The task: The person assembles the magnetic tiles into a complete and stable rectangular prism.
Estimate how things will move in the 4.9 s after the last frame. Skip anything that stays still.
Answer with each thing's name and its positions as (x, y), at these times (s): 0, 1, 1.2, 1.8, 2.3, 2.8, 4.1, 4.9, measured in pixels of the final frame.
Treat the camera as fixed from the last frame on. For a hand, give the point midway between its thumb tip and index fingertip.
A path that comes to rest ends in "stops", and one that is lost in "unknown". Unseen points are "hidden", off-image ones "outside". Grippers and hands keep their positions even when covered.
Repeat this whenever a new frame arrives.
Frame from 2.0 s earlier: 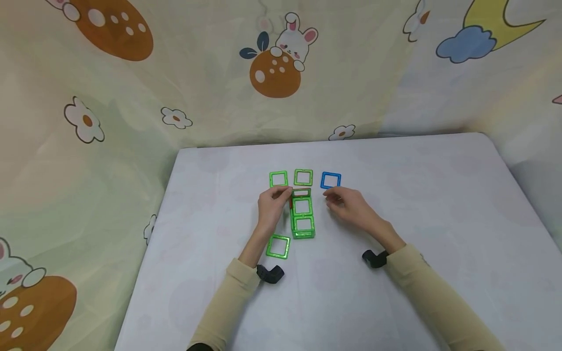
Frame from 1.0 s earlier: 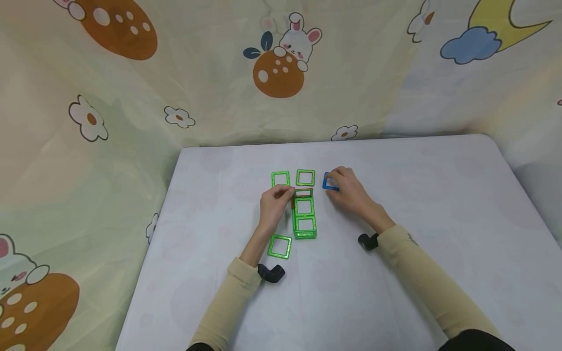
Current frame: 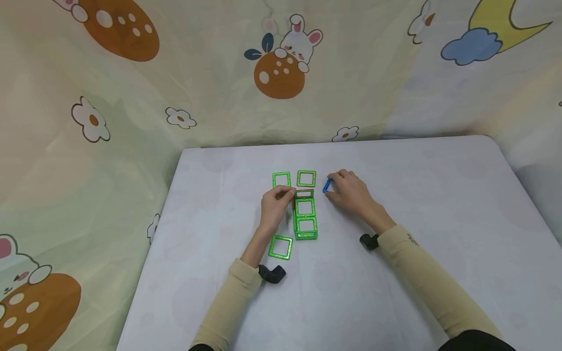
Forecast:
blue square magnetic tile: (328, 184) (330, 196) (328, 197) (322, 200) (318, 203) stops
right hand: (330, 186) (326, 198) (325, 199) (323, 200) (320, 201) (318, 202) (312, 179) (303, 181)

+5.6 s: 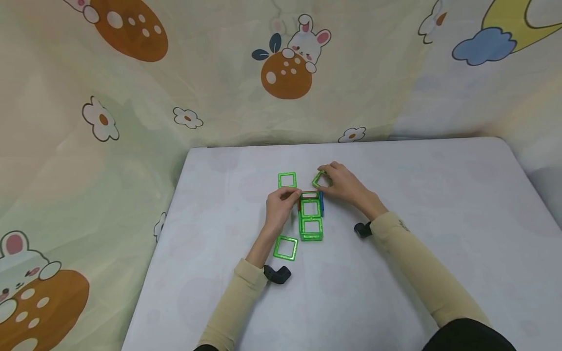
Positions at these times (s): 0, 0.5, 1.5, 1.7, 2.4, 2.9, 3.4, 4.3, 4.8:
green and red square magnetic tile: (321, 180) (333, 188) (338, 206) (336, 212) (330, 226) (325, 227) (325, 226) (326, 223) (332, 217)
right hand: (321, 180) (330, 188) (338, 208) (336, 213) (330, 226) (327, 228) (328, 229) (328, 234) (338, 229)

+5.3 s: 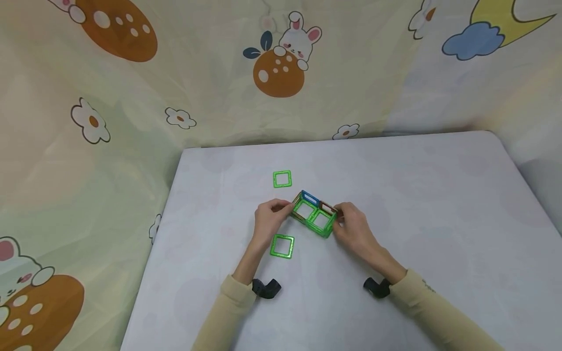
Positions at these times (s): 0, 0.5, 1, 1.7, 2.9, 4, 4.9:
green and red square magnetic tile: (328, 209) (326, 203) (325, 200) stops
left hand: (295, 205) (296, 213) (298, 215) (299, 214) (299, 215) (288, 178) (288, 184)
right hand: (339, 217) (340, 207) (339, 202) (337, 199) (335, 208) stops

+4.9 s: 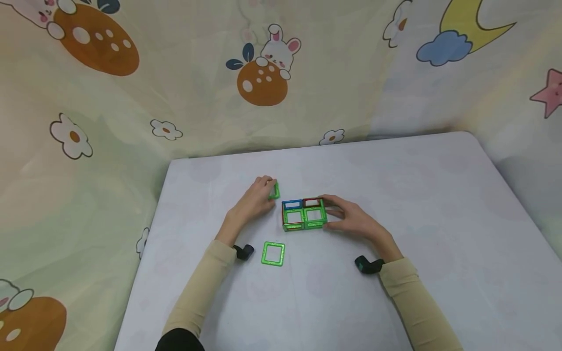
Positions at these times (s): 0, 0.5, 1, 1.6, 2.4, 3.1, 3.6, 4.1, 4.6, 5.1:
green square magnetic tile: (271, 190) (270, 190) (279, 191) (297, 197) (314, 207) stops
left hand: (276, 190) (274, 190) (286, 191) (304, 199) (321, 208) (323, 210) (321, 210) (309, 216) (297, 238) (283, 256)

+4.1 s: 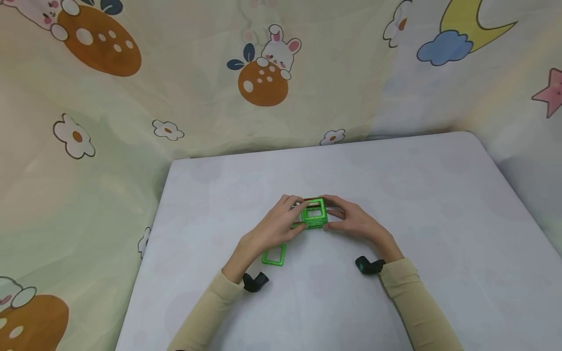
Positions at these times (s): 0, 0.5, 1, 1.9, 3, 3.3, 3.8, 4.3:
green square magnetic tile: (274, 253) (274, 253) (275, 253) (276, 252) (296, 212) stops
left hand: (310, 215) (297, 237) (283, 255) (283, 256) (305, 216) stops

